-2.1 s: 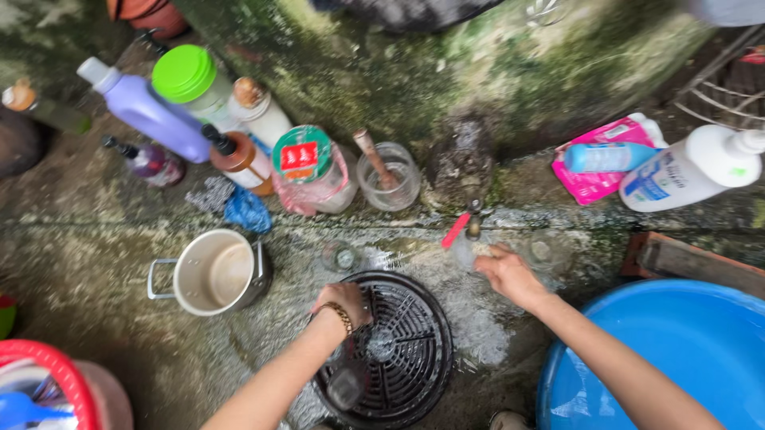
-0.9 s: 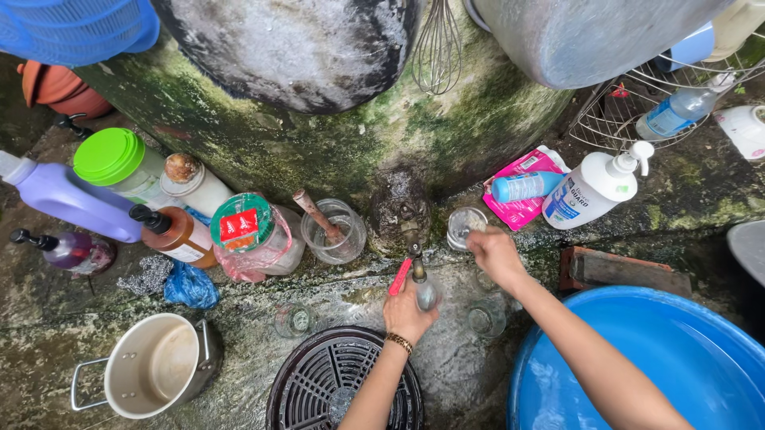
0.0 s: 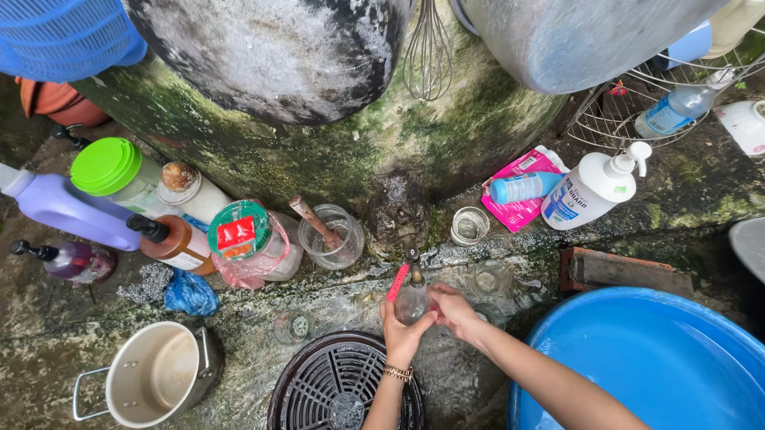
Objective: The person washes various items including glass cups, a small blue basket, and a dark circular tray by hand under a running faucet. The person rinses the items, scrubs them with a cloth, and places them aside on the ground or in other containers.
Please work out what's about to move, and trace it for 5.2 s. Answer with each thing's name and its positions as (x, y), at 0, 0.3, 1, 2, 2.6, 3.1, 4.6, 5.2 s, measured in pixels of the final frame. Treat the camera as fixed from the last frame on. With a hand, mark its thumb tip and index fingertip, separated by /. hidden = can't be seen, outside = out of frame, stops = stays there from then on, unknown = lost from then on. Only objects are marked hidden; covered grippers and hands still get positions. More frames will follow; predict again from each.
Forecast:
beige scrubbing cloth: (435, 303) (443, 290) hidden hidden hidden hidden (438, 308) (421, 308)
left hand: (435, 315)/(405, 293) (443, 312)/(415, 286) (431, 312)/(410, 293) (440, 316)/(411, 287) (438, 311)/(405, 285) (434, 313)/(403, 285) (385, 297)/(402, 298) (389, 299)/(414, 301)
right hand: (432, 293)/(426, 290) (446, 277)/(442, 273) (404, 299)/(408, 305) (408, 282)/(404, 280) (420, 291)/(410, 287) (412, 285)/(405, 274) (432, 284)/(435, 293) (427, 299)/(428, 287)

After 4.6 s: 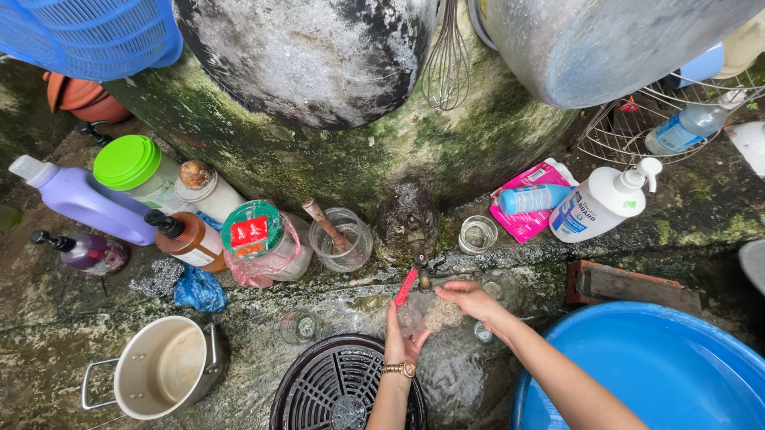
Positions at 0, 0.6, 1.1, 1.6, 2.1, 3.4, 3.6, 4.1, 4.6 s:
beige scrubbing cloth: (442, 314) (425, 313) (421, 315) (428, 310) (428, 312) (431, 319) (432, 320) (423, 304) (440, 322)
left hand: (390, 303)/(406, 305) (394, 305)/(418, 308) (395, 305)/(417, 307) (404, 307)/(421, 308) (392, 301)/(406, 301) (399, 291)/(411, 294) (401, 289)/(407, 282) (397, 292)/(403, 286) (427, 312)/(407, 288)
right hand: (437, 290)/(440, 299) (431, 305)/(433, 294) (439, 305)/(444, 303) (425, 323)/(423, 305) (422, 315)/(428, 321) (419, 304)/(428, 308) (425, 313)/(425, 320) (419, 309)/(434, 314) (441, 305)/(433, 303)

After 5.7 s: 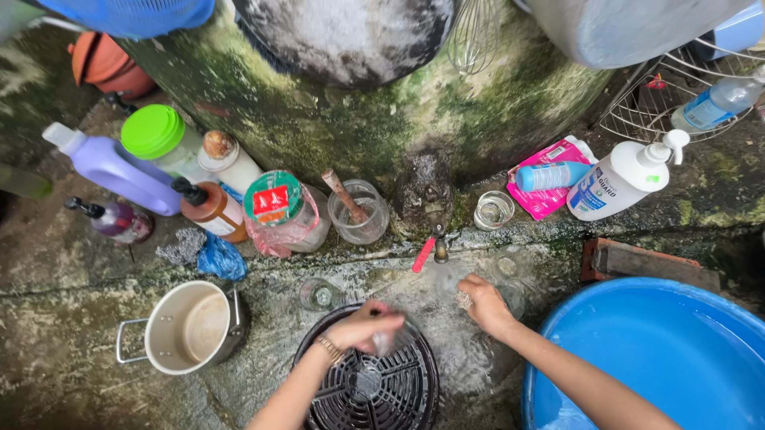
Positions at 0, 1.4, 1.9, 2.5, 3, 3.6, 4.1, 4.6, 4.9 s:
clear glass cup with red print: (390, 336) (460, 358) stops
clear drinking glass: (453, 284) (439, 299) (439, 296) (444, 296) (439, 284) (439, 297) stops
beige scrubbing cloth: (464, 300) hidden hidden hidden (460, 266) hidden hidden hidden hidden
left hand: (399, 321)/(387, 312) (422, 277)/(442, 276) (420, 280)/(442, 278) (424, 278)/(445, 281) (421, 276)/(434, 288) (421, 274)/(429, 278) (427, 277)/(428, 266) (424, 274)/(425, 265) (420, 277)/(424, 274)
right hand: (477, 306)/(460, 289) (424, 269)/(426, 264) (429, 265)/(426, 267) (444, 260)/(444, 257) (454, 269)/(459, 251) (452, 318)/(429, 298) (436, 298)/(430, 285) (435, 310)/(422, 287) (440, 307)/(427, 293)

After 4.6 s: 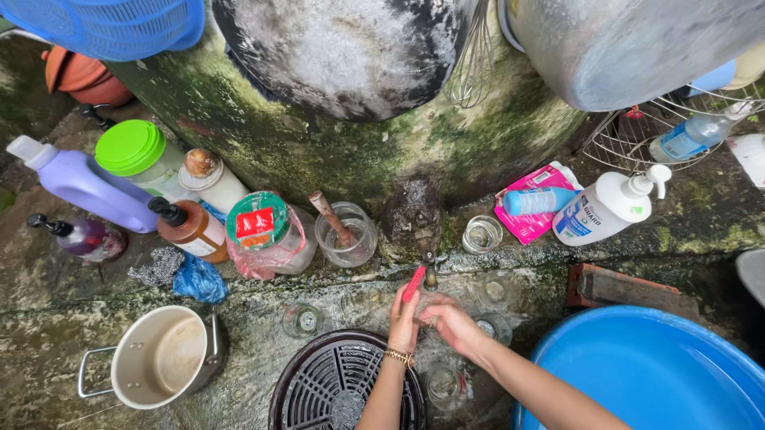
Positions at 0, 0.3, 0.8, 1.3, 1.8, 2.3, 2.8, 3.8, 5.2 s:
clear drinking glass: (426, 311) (425, 315) (429, 315) (431, 313) (428, 307) (429, 324) (423, 309) (433, 312) (333, 336)
beige scrubbing cloth: hidden hidden hidden (443, 316) (452, 297) hidden hidden hidden (425, 299)
left hand: (414, 294)/(414, 285) (409, 297)/(413, 293) (423, 294)/(418, 287) (423, 307)/(410, 278) (399, 291)/(416, 292) (415, 298)/(435, 310) (401, 295)/(407, 287) (420, 293)/(434, 306) (363, 332)/(322, 316)
right hand: (424, 332)/(411, 307) (429, 329)/(416, 314) (425, 325)/(411, 315) (438, 305)/(430, 299) (440, 301)/(441, 286) (433, 312)/(426, 307) (422, 314)/(431, 311) (451, 309)/(431, 292) (416, 284)/(401, 289)

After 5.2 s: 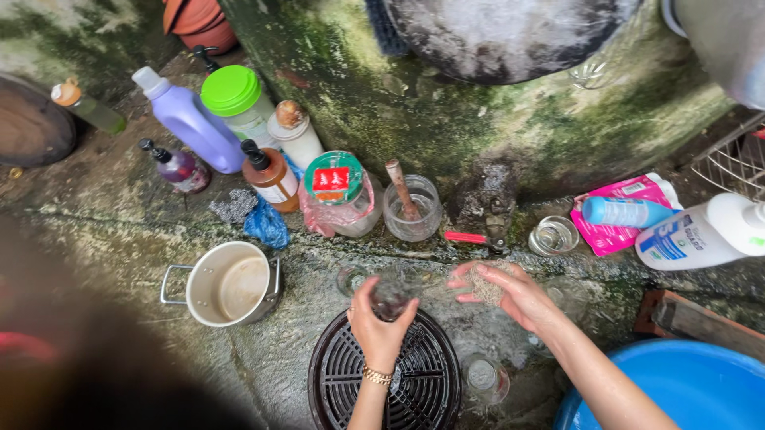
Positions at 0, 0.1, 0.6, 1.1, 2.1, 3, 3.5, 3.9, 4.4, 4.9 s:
clear glass cup with red print: (484, 377) (484, 377) (484, 377) (482, 376) (611, 301) (619, 309) stops
clear drinking glass: (388, 299) (378, 292) (301, 306) (316, 299) (324, 297) stops
dark round slotted tray: (384, 375) (384, 375) (384, 375) (384, 375) (439, 339) (458, 335) (473, 336) (490, 329) stops
beige scrubbing cloth: (486, 284) (477, 289) (466, 331) (476, 354) (635, 310) (596, 313) (574, 315) (553, 316) (485, 291) (494, 291)
red faucet handle: (466, 238) (466, 238) (466, 238) (466, 238) (466, 238) (466, 238) (466, 238) (466, 238) (484, 253) (479, 255)
left hand: (415, 303)/(379, 279) (392, 305)/(358, 286) (327, 308)/(292, 300) (339, 307)/(298, 299) (381, 319)/(366, 320) (411, 316)/(391, 291) (415, 307)/(413, 282) (461, 261)/(441, 223) (491, 263)/(484, 268) (482, 270)/(491, 266)
right hand: (481, 267)/(463, 270) (469, 270)/(456, 276) (468, 335)/(441, 322) (489, 363)/(469, 350) (635, 293)/(632, 291) (568, 323)/(570, 294) (590, 326)/(571, 315) (555, 320)/(549, 309) (479, 293)/(475, 278) (499, 304)/(491, 287)

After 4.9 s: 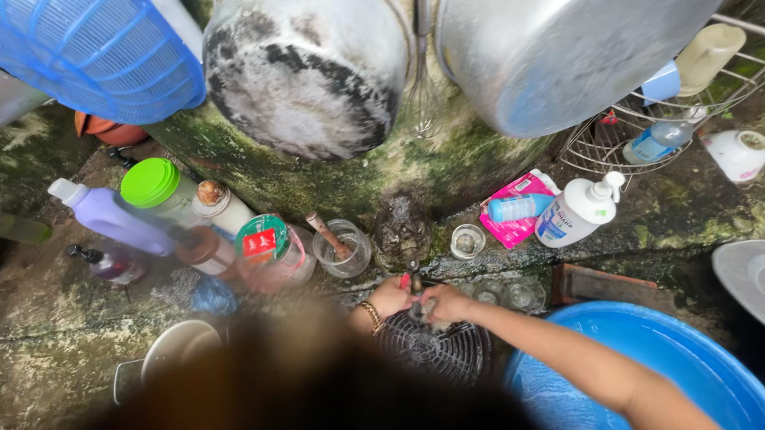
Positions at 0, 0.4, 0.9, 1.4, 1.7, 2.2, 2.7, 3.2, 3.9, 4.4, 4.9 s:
dark round slotted tray: (430, 343) (430, 343) (430, 343) (435, 343) (433, 333) (421, 349) (422, 361) (403, 361) (401, 362) (405, 365) (396, 363)
beige scrubbing cloth: (426, 312) (425, 315) (424, 318) (443, 332) (455, 340) (438, 321) (422, 304) (430, 330) (455, 331) (441, 324) (427, 318)
red faucet handle: (404, 282) (411, 289) (397, 297) stops
left hand: (414, 294)/(421, 288) (423, 307)/(431, 306) (387, 315)/(390, 317) (374, 337)/(371, 326) (372, 340)/(366, 322) (363, 342)/(365, 321) (384, 309)/(379, 306) (349, 363)/(339, 355) (349, 353)/(337, 354) (350, 356)/(336, 354) (344, 348)/(333, 341)
right hand: (431, 322)/(423, 308) (415, 306)/(425, 303) (414, 318)/(430, 303) (420, 313)/(419, 299) (463, 323)/(467, 314) (366, 319)/(361, 309) (399, 315)/(405, 294) (428, 340)/(434, 331) (450, 335)/(456, 331) (355, 346)/(352, 340) (436, 335)/(425, 314)

